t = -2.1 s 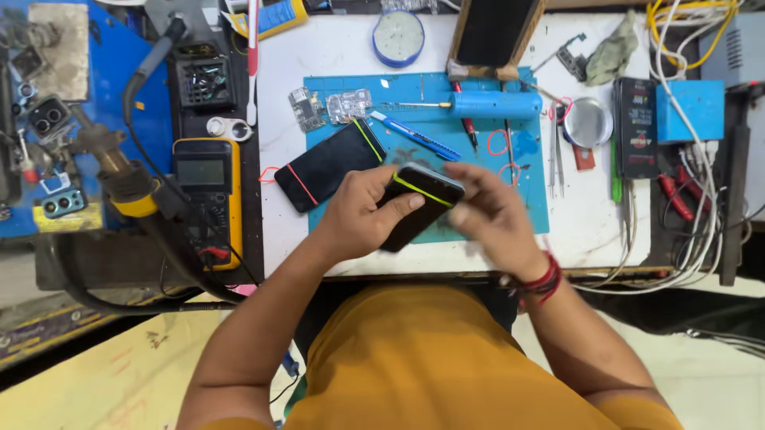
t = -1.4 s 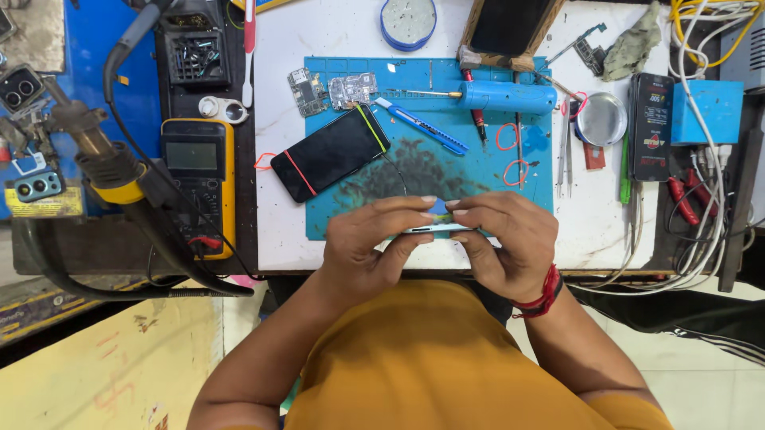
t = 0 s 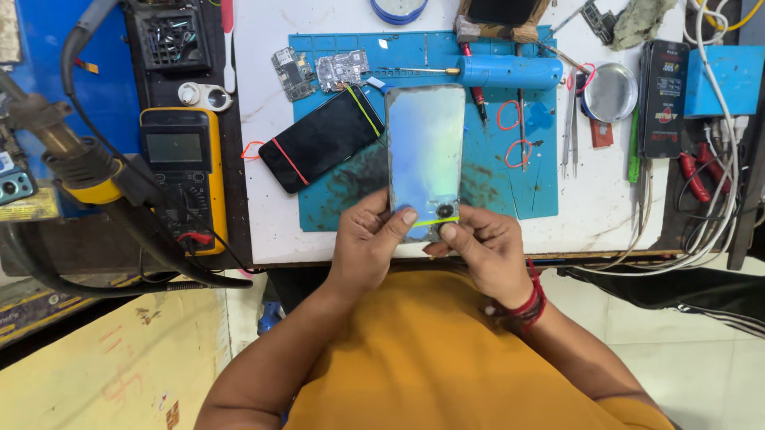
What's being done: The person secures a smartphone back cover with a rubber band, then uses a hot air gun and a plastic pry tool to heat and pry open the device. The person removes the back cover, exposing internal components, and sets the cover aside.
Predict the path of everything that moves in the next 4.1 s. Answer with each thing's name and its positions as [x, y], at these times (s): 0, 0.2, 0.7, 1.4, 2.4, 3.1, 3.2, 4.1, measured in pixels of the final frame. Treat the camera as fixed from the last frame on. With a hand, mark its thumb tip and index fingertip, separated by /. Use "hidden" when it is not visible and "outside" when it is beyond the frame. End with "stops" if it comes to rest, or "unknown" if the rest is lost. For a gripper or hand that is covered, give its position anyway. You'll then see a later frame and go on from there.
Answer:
iridescent blue smartphone with green band: [424, 162] [401, 192] [421, 237] [422, 253] [419, 249] [409, 238] [421, 247] [376, 219]
orange rubber band: [518, 153] [518, 153] [518, 153] [518, 153] hidden [496, 181] [432, 256] [408, 188]
left hand: [407, 208]/[417, 183] [351, 163]/[384, 151] [392, 198]/[421, 187] [412, 217]/[424, 216] [412, 209]/[428, 203] [425, 222]/[430, 217] [417, 251]/[410, 240] [413, 210]/[424, 198]
right hand: [449, 228]/[437, 210] [439, 247]/[423, 228] [466, 193]/[451, 199] [457, 212]/[456, 216] [461, 178]/[463, 175] [473, 280]/[453, 144] [429, 280]/[418, 193] [461, 167]/[444, 119]

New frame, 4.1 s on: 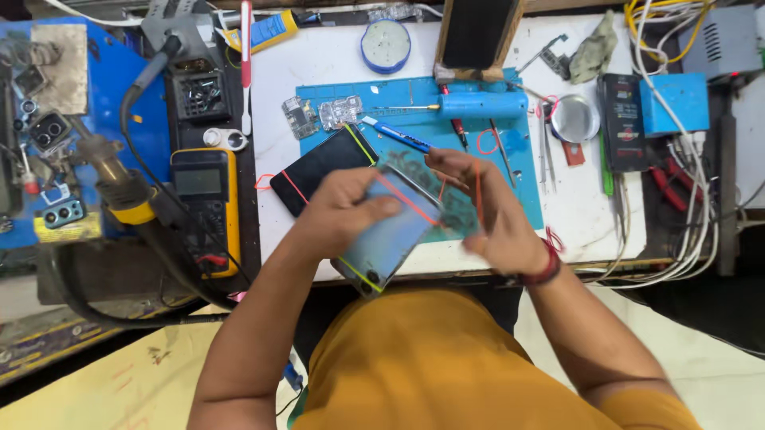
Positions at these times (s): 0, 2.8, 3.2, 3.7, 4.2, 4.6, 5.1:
teal-backed smartphone with red and green bands: [320, 165] [320, 165] [337, 163] [268, 156] [305, 180] [328, 177] [366, 182]
silver shielded circuit board: [339, 111] [339, 111] [339, 111] [339, 111] [332, 117] [380, 97] [390, 124]
small grey circuit board: [300, 117] [300, 117] [300, 117] [300, 117] [300, 117] [300, 117] [316, 124]
blue cylindrical rotary tool: [483, 105] [483, 105] [484, 97] [497, 83] [494, 101] stops
left hand: [418, 219]/[426, 212] [411, 252]/[410, 235] [353, 197]/[313, 143] [287, 179]/[251, 157] [279, 180]/[301, 164] [339, 197]/[309, 170] [324, 130]/[299, 102]

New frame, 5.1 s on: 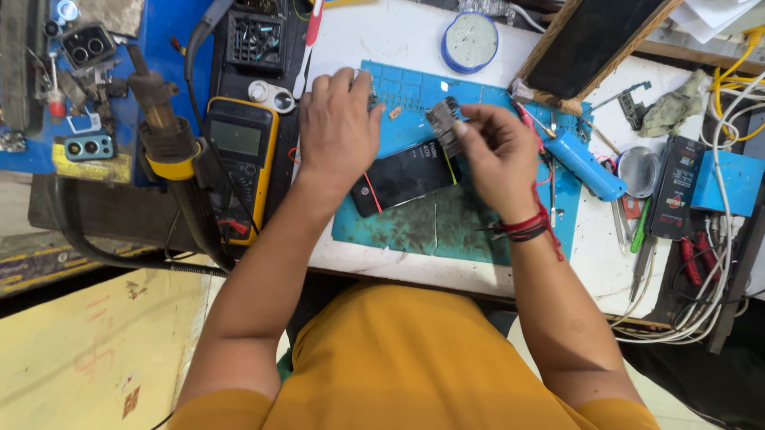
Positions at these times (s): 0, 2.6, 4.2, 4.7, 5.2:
silver shielded circuit board: [447, 124] hidden [388, 109] stops
small grey circuit board: [371, 100] hidden [384, 85] stops
blue cylindrical rotary tool: [585, 165] [585, 165] [585, 165] [616, 154] [674, 119]
wooden phone stand: [547, 99] [504, 75] hidden hidden [570, 73]
large black smartphone: [588, 45] hidden outside outside [571, 18]
left hand: [381, 112]/[365, 76] [440, 42]/outside outside unknown
right hand: [462, 127]/[464, 113] outside unknown

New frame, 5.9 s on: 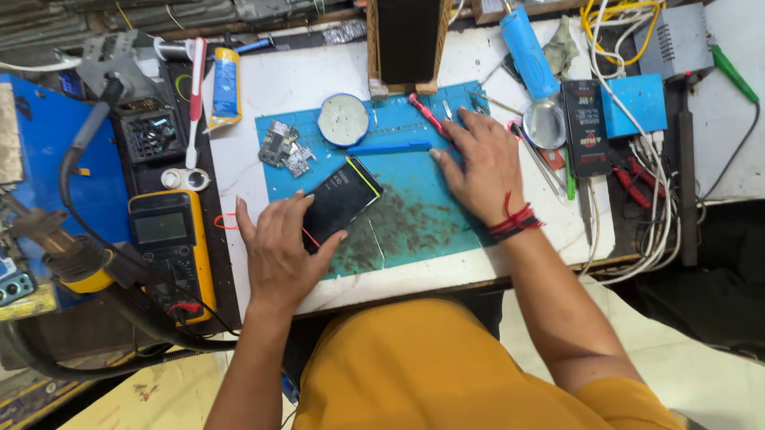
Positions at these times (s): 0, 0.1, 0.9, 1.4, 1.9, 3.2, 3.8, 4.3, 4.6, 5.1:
teal-backed smartphone with red and green bands: [335, 203] [333, 202] [383, 192] [434, 115] [467, 122] [443, 124] [443, 124] [443, 124] [443, 124] hidden
red screwdriver: [428, 116] [428, 136] [437, 97] stops
round silver tin lid: [545, 123] [545, 123] [545, 123] [468, 103] [459, 75] stops
flat black and blue box device: [586, 128] [586, 128] [586, 128] [586, 128] [583, 122] [509, 175] [459, 152] [477, 112] [453, 113] [453, 114]
black smartphone with home button: hidden hidden hidden hidden hidden hidden [346, 234] [384, 216] [378, 218] [374, 219]
left hand: [341, 237]/[306, 197] [340, 234]/[304, 203] [390, 201]/[391, 181] [448, 126]/[441, 112] [462, 160]/[445, 100] [424, 240]/[435, 218] [350, 236]/[353, 220] [391, 228]/[378, 192] [377, 237]/[362, 198] [380, 253]/[354, 200]
right hand: [438, 158]/[447, 125] [450, 162]/[453, 145] [570, 4]/outside [486, 132]/[496, 102] [578, 147]/[612, 140] [529, 202]/[523, 184] [472, 179]/[465, 167] [505, 126]/[500, 110] [488, 145]/[473, 108] [459, 148]/[448, 91]

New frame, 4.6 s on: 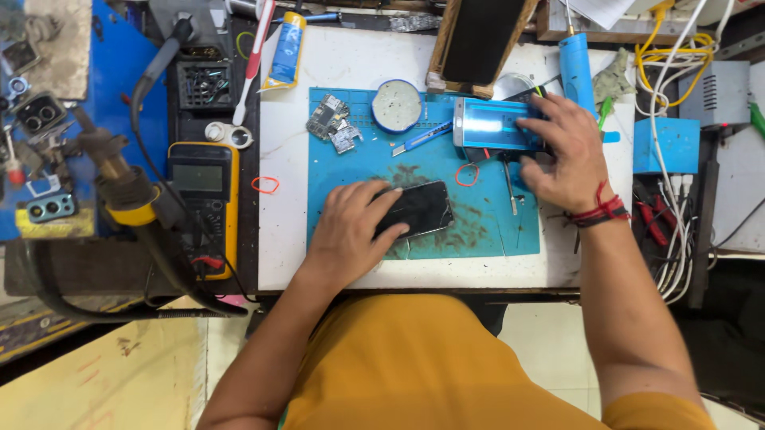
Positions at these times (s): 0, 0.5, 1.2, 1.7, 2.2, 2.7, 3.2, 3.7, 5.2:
flat black and blue box device: [500, 124] [498, 126] [546, 103] stops
black smartphone with home button: [409, 213] [404, 214] [404, 215] [418, 207] [424, 198] stops
left hand: [404, 232]/[397, 191] [403, 248]/[389, 191] [398, 247]/[385, 192] [407, 238]/[403, 193] [302, 194]/[319, 164] [355, 234]/[341, 200] [379, 243]/[377, 231] [279, 180]/[270, 156] [313, 299]/[306, 281]
right hand: [528, 162]/[521, 123] [499, 160]/[501, 102] [525, 149]/[551, 118] [441, 256]/[445, 241] [533, 217]/[495, 206] [536, 213]/[506, 197] [477, 215]/[445, 200] [567, 193]/[548, 166] [490, 225]/[483, 215]

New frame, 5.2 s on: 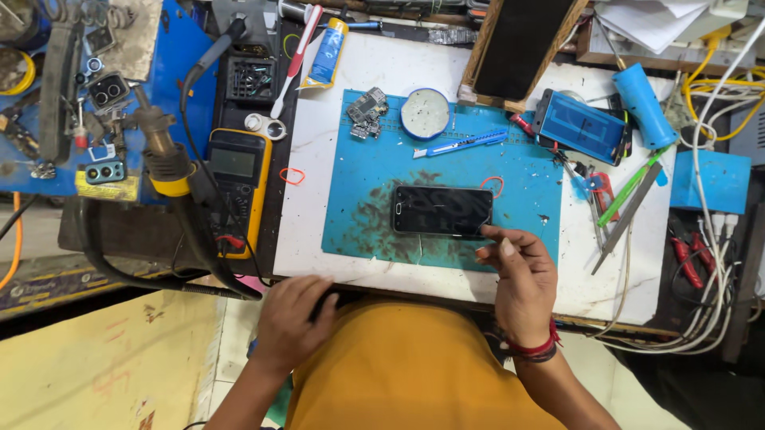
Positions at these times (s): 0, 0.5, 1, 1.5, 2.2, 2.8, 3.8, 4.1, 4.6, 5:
hot air gun with yellow collar: [171, 179] [168, 178] [210, 179] [496, 198] [303, 190] [312, 203] [484, 160] [492, 155] [498, 161] [489, 165]
left hand: [330, 295]/[325, 277] [224, 243]/[201, 243] [239, 256]/[217, 247] [390, 308]/[378, 279] [185, 238]/[206, 213] [166, 265]/[202, 231] [515, 94]/[488, 118] [529, 95]/[498, 120] [532, 98]/[506, 124] [525, 102]/[498, 128]
right hand: [509, 246]/[504, 235] [494, 254]/[489, 246] [469, 262]/[467, 248] [433, 232]/[424, 199] [438, 229]/[464, 170] [432, 249]/[424, 238] [502, 260]/[506, 261] [512, 259]/[518, 266] [421, 334]/[408, 295] [516, 159]/[517, 136]

